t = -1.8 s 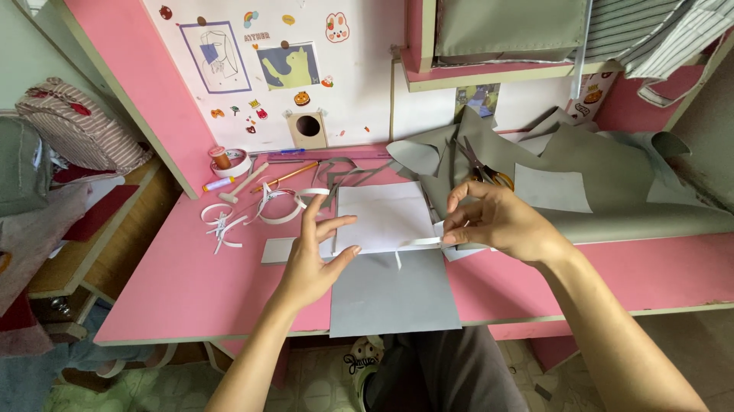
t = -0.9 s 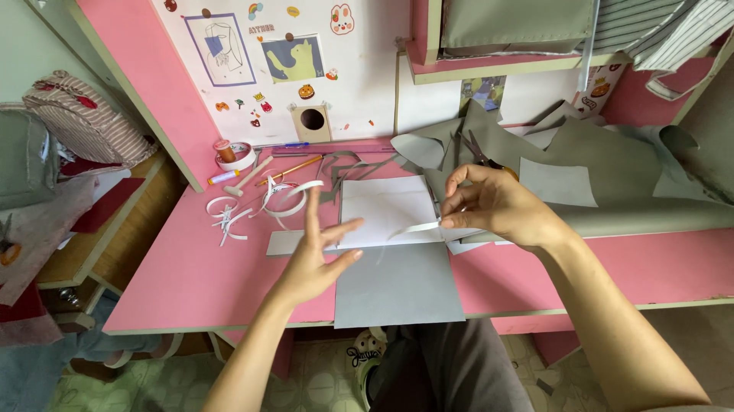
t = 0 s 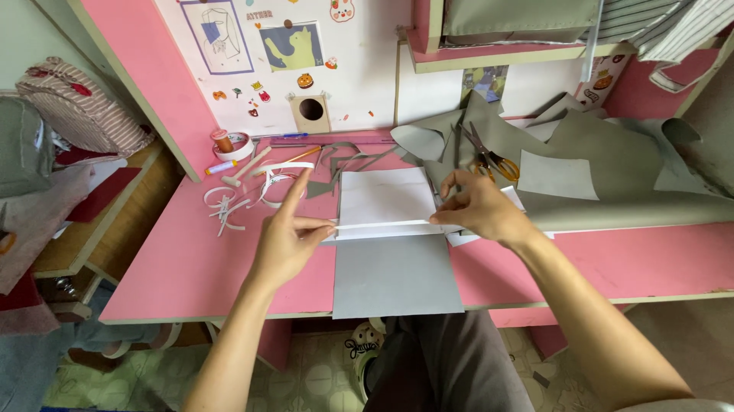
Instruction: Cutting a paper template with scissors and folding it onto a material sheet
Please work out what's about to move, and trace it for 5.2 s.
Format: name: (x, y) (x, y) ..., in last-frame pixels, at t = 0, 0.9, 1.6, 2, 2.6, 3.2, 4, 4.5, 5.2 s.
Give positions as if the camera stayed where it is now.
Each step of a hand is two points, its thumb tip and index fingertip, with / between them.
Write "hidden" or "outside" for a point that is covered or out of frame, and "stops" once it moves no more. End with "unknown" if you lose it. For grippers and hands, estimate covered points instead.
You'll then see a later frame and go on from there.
curled white tape strip: (281, 166) (341, 169) (339, 172) (341, 172) (342, 172) (342, 174) (338, 179) (331, 171) (339, 180)
left hand: (330, 231)/(307, 168) (348, 240)/(342, 201) (348, 232)/(339, 200) (348, 232)/(340, 200) (346, 230)/(341, 200) (348, 229)/(341, 201) (345, 232)/(339, 204) (342, 211)/(321, 186) (341, 236)/(333, 199)
right hand: (435, 221)/(442, 202) (435, 233)/(435, 224) (428, 234)/(434, 224) stops

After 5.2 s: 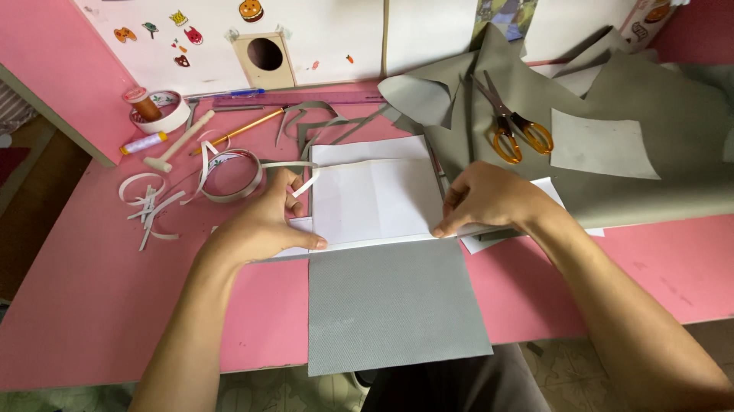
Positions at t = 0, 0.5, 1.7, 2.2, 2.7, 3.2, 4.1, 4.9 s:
straight white tape strip: (380, 241) (380, 259) (369, 290) (409, 303) stops
curled white tape strip: (305, 165) (300, 165) (299, 165) (303, 163) (325, 140) (480, 147) (480, 127) (473, 127)
left hand: (313, 249)/(299, 192) (315, 251)/(297, 195) (307, 231)/(299, 191) (319, 245)/(294, 191) (360, 223)/(333, 161) (457, 244)/(484, 182) (474, 241)/(494, 157) (468, 241)/(480, 158)
right hand: (436, 233)/(448, 219) (464, 215)/(456, 191) (292, 367)/(310, 253) (415, 319)/(443, 240) (469, 247)/(460, 238) (476, 248)/(475, 204) (485, 245)/(484, 200) (482, 244)/(481, 198)

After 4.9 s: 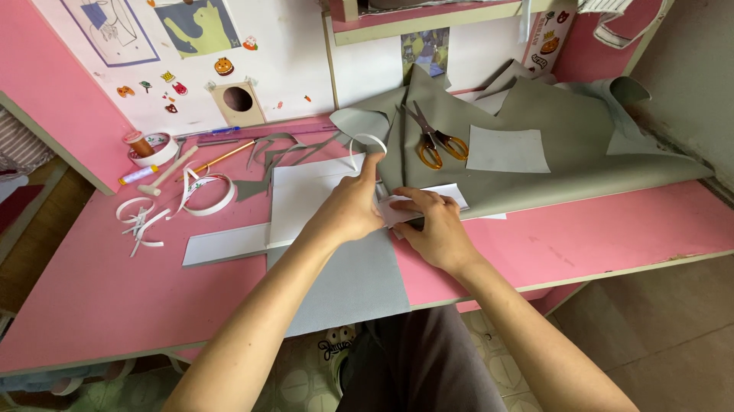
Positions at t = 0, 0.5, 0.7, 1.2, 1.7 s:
curled white tape strip: (368, 136) (373, 137) (370, 136) (351, 136) (74, 118)
left hand: (375, 220)/(380, 159) (378, 227)/(386, 166) (379, 228)/(385, 164) (376, 220)/(361, 161) (166, 173)/(121, 116)
right hand: (399, 229)/(395, 192) (399, 228)/(394, 194) (399, 229)/(393, 194) (399, 229)/(392, 194) (390, 230)/(385, 220)

